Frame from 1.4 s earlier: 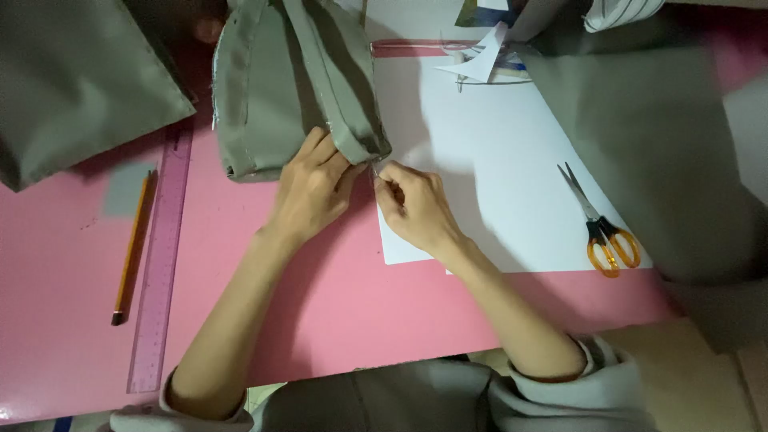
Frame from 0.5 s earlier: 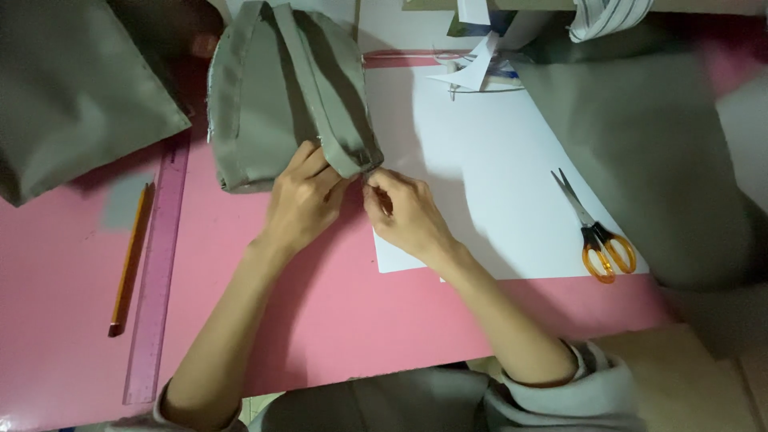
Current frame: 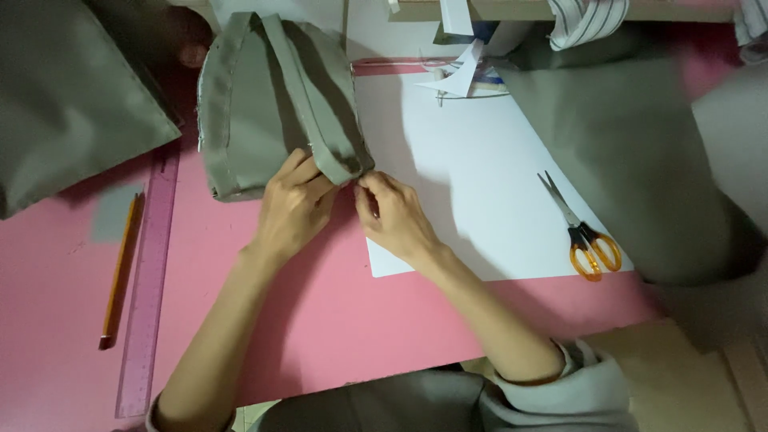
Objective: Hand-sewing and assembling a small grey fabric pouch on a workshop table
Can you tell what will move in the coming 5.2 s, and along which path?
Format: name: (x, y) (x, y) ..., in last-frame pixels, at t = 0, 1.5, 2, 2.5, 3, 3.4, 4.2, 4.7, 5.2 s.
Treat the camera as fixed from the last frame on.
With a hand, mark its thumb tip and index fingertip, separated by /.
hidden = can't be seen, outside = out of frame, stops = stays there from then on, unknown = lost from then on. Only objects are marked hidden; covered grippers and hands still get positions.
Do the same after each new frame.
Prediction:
sewing needle with white thread: (356, 181) (353, 157) (364, 100) (363, 117) (362, 135) (362, 148) (354, 157) hidden hidden
left hand: (328, 178)/(325, 196) (330, 181)/(327, 194) (330, 189)/(327, 198) (319, 189)/(328, 198) (345, 188)/(340, 180) (328, 174)/(325, 186) (319, 169)/(325, 174) (338, 168)/(336, 165) (339, 170)/(343, 157)
right hand: (363, 192)/(361, 191) (362, 151)/(363, 149) (371, 122)/(366, 121) outside (434, 47)/(441, 51) (378, 133)/(369, 148) (385, 138)/(365, 157) (364, 142)/(367, 160) (379, 143)/(373, 161)

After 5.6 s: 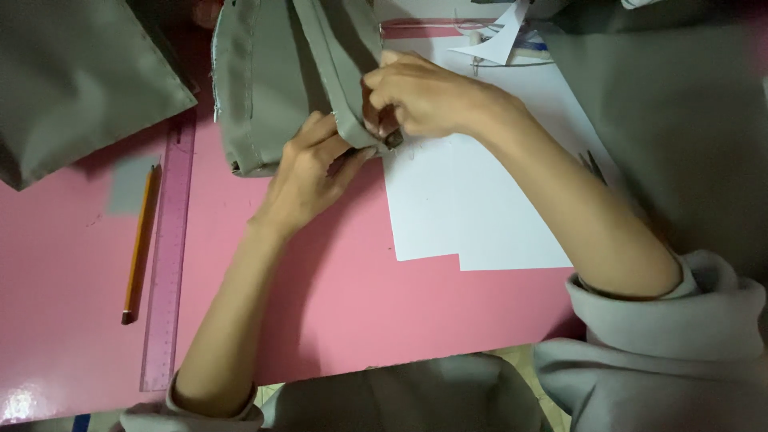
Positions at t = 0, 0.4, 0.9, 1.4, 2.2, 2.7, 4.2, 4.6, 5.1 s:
left hand: (369, 154)/(373, 132) (363, 158)/(363, 154) (364, 157)/(356, 167) (363, 156)/(361, 156) (365, 156)/(358, 155) (366, 155)/(360, 152) (376, 162)/(361, 154) (350, 147)/(357, 148) (356, 141)/(347, 152)
right hand: (405, 107)/(388, 136) (383, 116)/(386, 138) (409, 101)/(388, 131) (389, 118)/(374, 145) (394, 104)/(392, 119) (392, 112)/(383, 134) (393, 110)/(401, 130) (395, 103)/(402, 131) (397, 105)/(404, 123)

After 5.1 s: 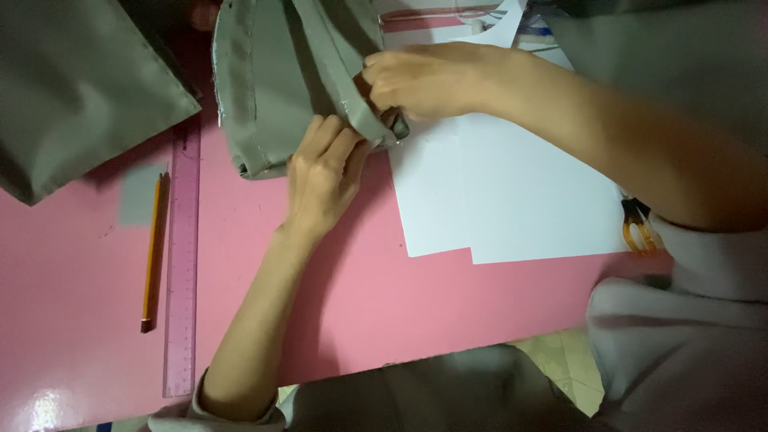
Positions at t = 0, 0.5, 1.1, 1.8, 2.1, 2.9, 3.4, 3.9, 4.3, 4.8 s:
left hand: (361, 136)/(354, 148) (363, 137)/(354, 148) (369, 140)/(360, 138) (375, 157)/(370, 139) (375, 152)/(368, 150) (373, 153)/(366, 151) (368, 153)/(368, 156) (365, 152)/(363, 161) (372, 149)/(368, 148) (366, 149)/(358, 159)
right hand: (400, 97)/(408, 115) (405, 99)/(418, 117) (406, 99)/(410, 122) (389, 110)/(393, 121) (400, 102)/(386, 128) (389, 111)/(390, 122) (398, 116)/(394, 132) (404, 117)/(406, 139) (421, 94)/(415, 95) (484, 110)/(471, 118)

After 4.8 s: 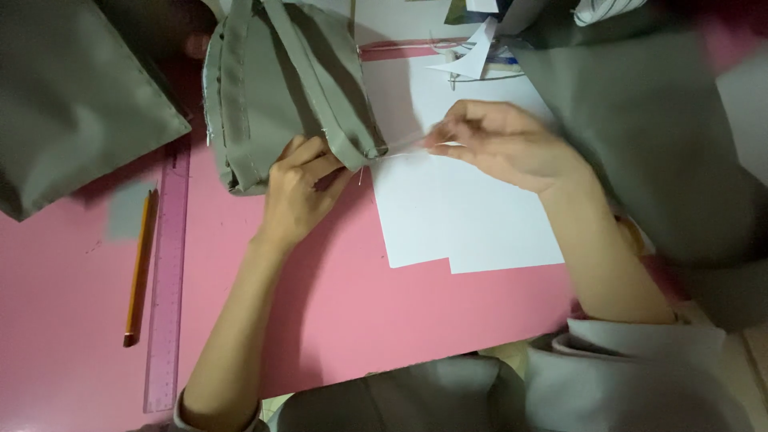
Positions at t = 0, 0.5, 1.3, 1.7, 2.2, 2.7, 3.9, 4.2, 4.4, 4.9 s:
sewing needle with white thread: (361, 175) (361, 175) (358, 181) (424, 251) (541, 248) hidden (366, 165) stops
left hand: (348, 166)/(341, 175) (350, 168)/(344, 175) (340, 171)/(347, 174) (344, 164)/(344, 170) (352, 161)/(352, 161) (355, 154)/(347, 159) stops
right hand: (454, 129)/(442, 137) (453, 108)/(452, 113) (360, 193)/(357, 200) (436, 260)/(432, 255) (565, 255)/(561, 252) (514, 279)/(536, 288) (372, 172)/(374, 173) (371, 171)/(369, 168) stops

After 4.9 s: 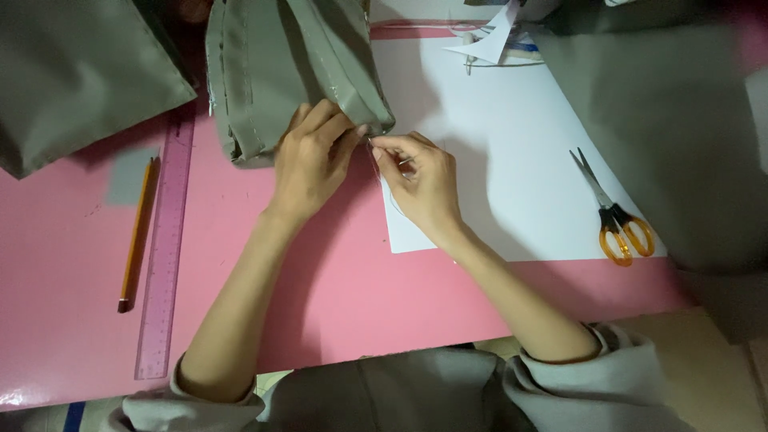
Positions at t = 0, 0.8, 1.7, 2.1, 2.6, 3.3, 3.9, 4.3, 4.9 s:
small grey fabric pouch with strap: (296, 72) (294, 71) (294, 69) (294, 70) (297, 68) (298, 71) (298, 63) (314, 41) (308, 45)
right hand: (378, 151)/(374, 142) (375, 149)/(374, 147) (364, 161)/(366, 163) (373, 153)/(372, 163) (367, 157)/(367, 165) (369, 160)/(366, 159) (371, 153)/(368, 149) (369, 154)/(371, 150) (382, 148)/(378, 147)

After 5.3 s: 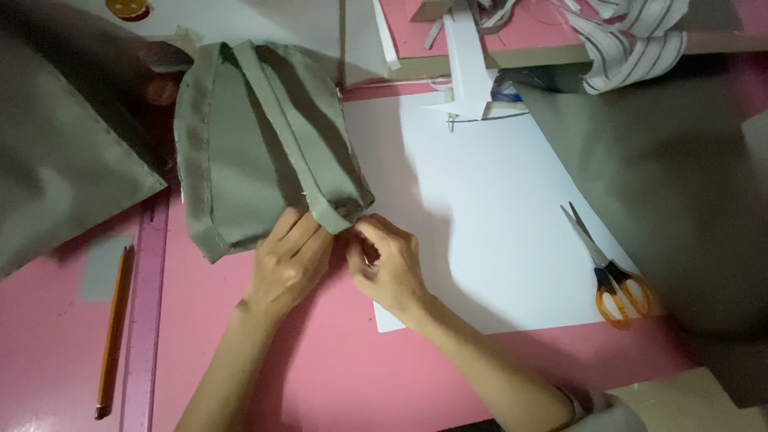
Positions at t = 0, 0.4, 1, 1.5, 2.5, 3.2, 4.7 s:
right hand: (352, 240)/(348, 239) (361, 228)/(355, 229) (362, 227)/(360, 234) (349, 236)/(347, 237) (352, 194)/(349, 187) (608, 158)/(622, 164) (375, 234)/(368, 239)

